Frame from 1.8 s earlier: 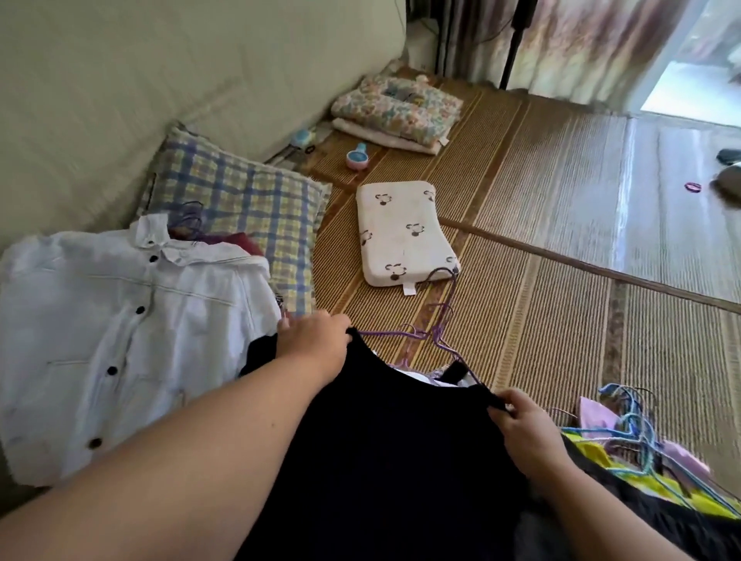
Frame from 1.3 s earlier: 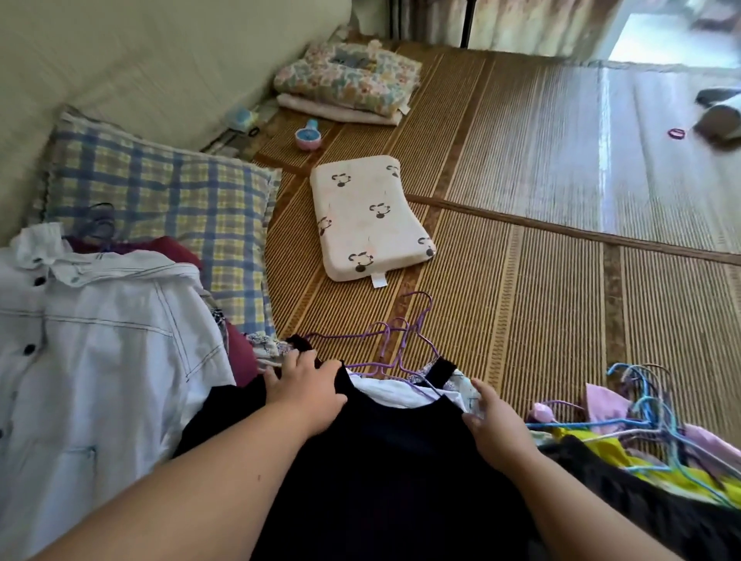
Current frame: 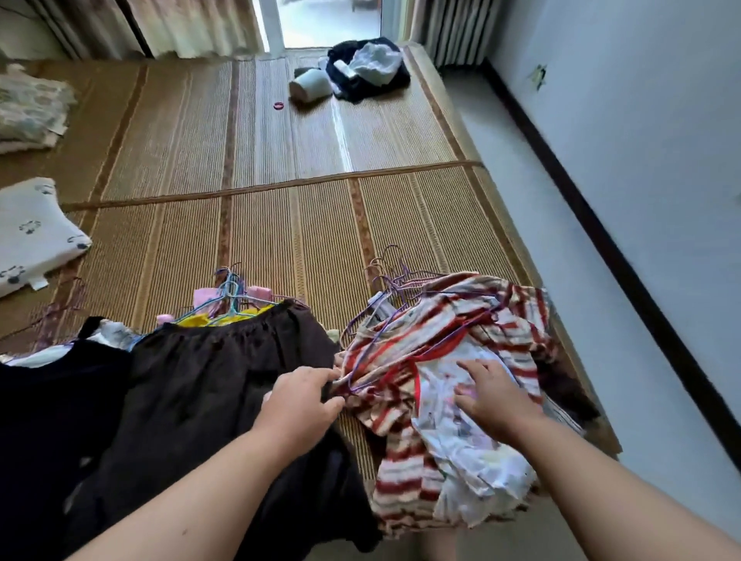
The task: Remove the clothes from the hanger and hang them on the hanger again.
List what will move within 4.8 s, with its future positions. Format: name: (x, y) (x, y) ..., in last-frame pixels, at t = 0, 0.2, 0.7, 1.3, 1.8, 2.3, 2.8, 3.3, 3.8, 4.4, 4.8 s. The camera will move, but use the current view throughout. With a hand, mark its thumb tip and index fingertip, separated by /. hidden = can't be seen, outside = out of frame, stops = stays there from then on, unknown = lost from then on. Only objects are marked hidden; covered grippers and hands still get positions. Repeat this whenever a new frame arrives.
white camisole with red trim on a purple hanger: (469, 434) (469, 434) (459, 412) (475, 407) (665, 433) outside outside (659, 188) (508, 164) (436, 209) (454, 204)
left hand: (343, 393)/(341, 367) (394, 364)/(389, 350) (393, 349)/(373, 321) (422, 323)/(433, 331) (726, 209)/(735, 220) outside outside (607, 84)/(618, 86) (437, 121)/(436, 121) (371, 199)/(366, 199) (395, 194)/(377, 196)
right hand: (455, 392)/(456, 359) (489, 351)/(484, 319) (455, 305)/(455, 285) (532, 305)/(526, 299) outside outside outside (663, 35)/(649, 40) (456, 57)/(448, 62) (379, 153)/(378, 156) (396, 171)/(375, 163)

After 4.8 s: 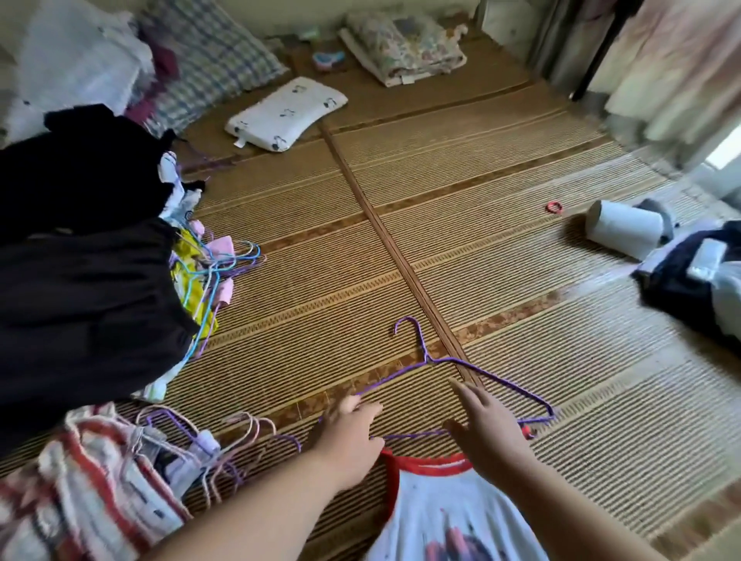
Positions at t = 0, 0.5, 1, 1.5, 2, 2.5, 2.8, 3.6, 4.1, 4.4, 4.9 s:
red and cream striped T-shirt on a hanger: (81, 492) (81, 492) (81, 492) (81, 492) outside outside outside hidden hidden hidden hidden
left hand: (378, 430)/(379, 396) outside/(137, 552) outside/(90, 537) outside/(105, 545) outside/(122, 520) (21, 532)/(27, 466) outside unknown
right hand: (442, 418)/(449, 374) outside/(179, 552) outside/(215, 530) outside outside outside outside unknown

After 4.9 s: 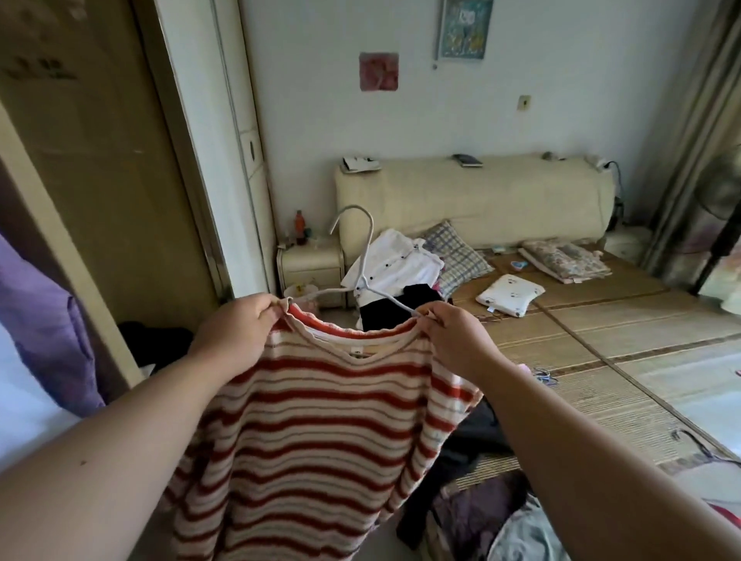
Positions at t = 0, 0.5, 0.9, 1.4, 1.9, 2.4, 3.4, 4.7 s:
red and cream striped T-shirt on a hanger: (318, 451) (357, 373) (369, 308) (377, 283) (420, 308) (425, 339) (436, 337) (436, 337)
left hand: (279, 299)/(286, 307) (315, 266)/(320, 272) (350, 222)/(349, 228) (383, 223)/(378, 225) (436, 250)/(429, 250) (444, 282)/(447, 283) (418, 269)/(433, 267) (581, 463)/(594, 464)
right hand: (419, 314)/(410, 320) (406, 281)/(395, 281) (416, 251)/(412, 255) (422, 254)/(418, 253) (467, 282)/(463, 279) (470, 310)/(475, 309) (424, 297)/(440, 294) (632, 538)/(657, 539)

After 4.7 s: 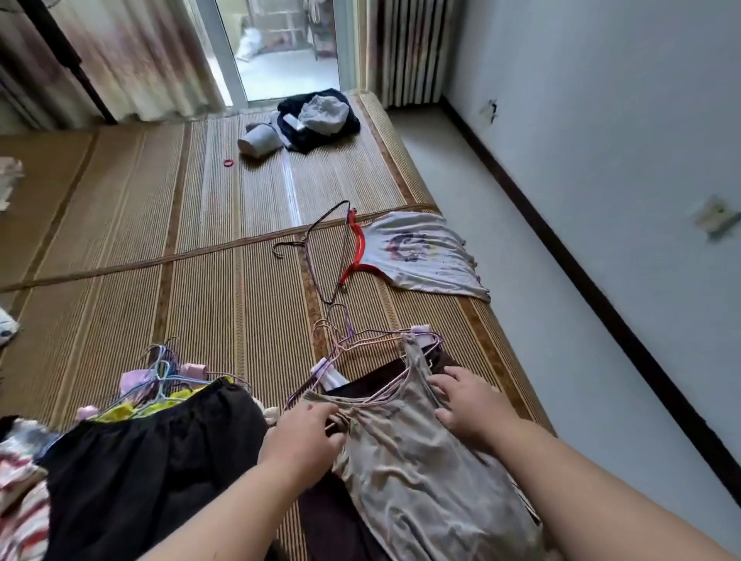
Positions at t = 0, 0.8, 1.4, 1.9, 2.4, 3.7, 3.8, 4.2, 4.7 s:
grey tank top on a pink hanger: (423, 480) (408, 447) (417, 445) (559, 407) outside (509, 194) (485, 189) (412, 214) (386, 244)
left hand: (345, 426)/(340, 398) (315, 401)/(302, 379) (336, 368)/(335, 379) (486, 259)/(486, 273) outside (439, 149)/(443, 156) (417, 157)/(417, 167) (351, 198)/(355, 200) (330, 233)/(322, 240)
right hand: (434, 409)/(425, 374) (408, 341)/(401, 339) (464, 332)/(469, 330) outside outside (493, 80)/(488, 85) (460, 87)/(455, 91) (372, 142)/(370, 145) (342, 190)/(335, 190)

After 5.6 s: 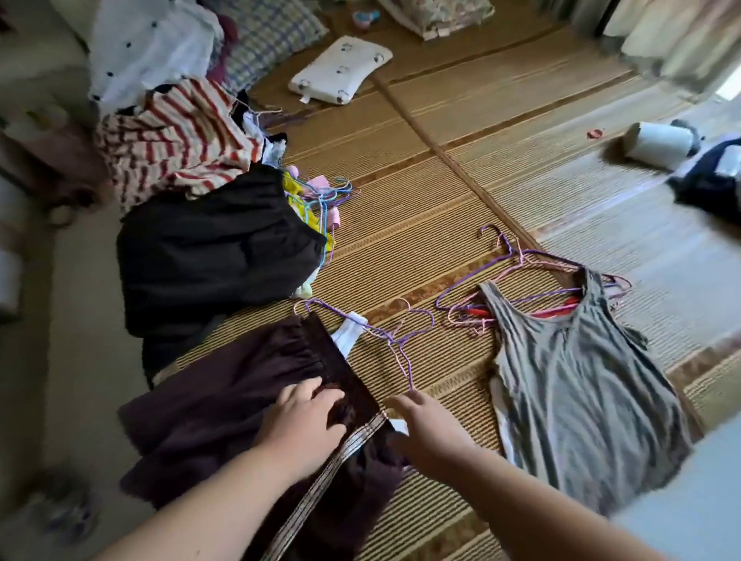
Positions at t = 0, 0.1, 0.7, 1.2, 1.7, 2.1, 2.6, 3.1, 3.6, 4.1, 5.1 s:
dark brown side-striped shorts on a purple hanger: (261, 434) (261, 434) (266, 400) (257, 406) (227, 422) (235, 487) (398, 437) (351, 434) (328, 365) stops
small white tank top on a pink hanger: (348, 333) (348, 333) (348, 333) (384, 442) (363, 442) (382, 440) (511, 416) (462, 432) (478, 471) (493, 359) (545, 331)
left hand: (343, 418)/(344, 382) (326, 423)/(328, 388) (346, 415)/(348, 380) (347, 383)/(353, 370) (302, 392)/(310, 385) (263, 380)/(266, 380) (310, 362)/(312, 362) (252, 450)/(247, 421) outside outside (573, 164)/(589, 152)
right hand: (390, 432)/(383, 396) (383, 439)/(382, 404) (410, 399)/(406, 383) (402, 375)/(411, 368) (388, 380)/(382, 382) (404, 342)/(397, 329) (685, 278)/(653, 252) (540, 312)/(524, 294) (650, 248)/(619, 247) outside (671, 208)/(656, 186)

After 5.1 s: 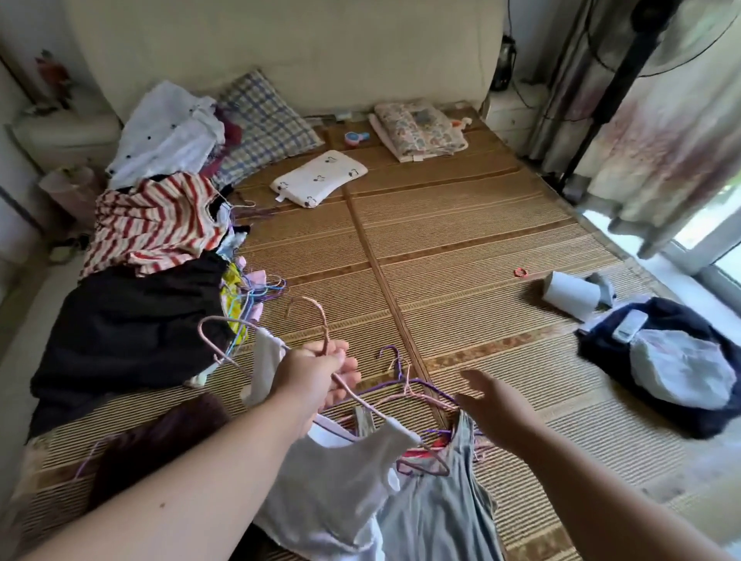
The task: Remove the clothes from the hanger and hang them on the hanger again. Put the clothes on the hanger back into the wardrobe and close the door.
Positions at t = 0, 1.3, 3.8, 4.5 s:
white camisole with red trim on a purple hanger: (423, 455) (433, 467) hidden hidden
grey tank top on a pink hanger: (440, 520) (466, 460) hidden hidden
small white tank top on a pink hanger: (324, 492) (352, 414) hidden hidden
left hand: (337, 352)/(348, 345) (360, 344)/(367, 358) unknown
right hand: (449, 396)/(457, 367) (441, 408)/(448, 412) unknown

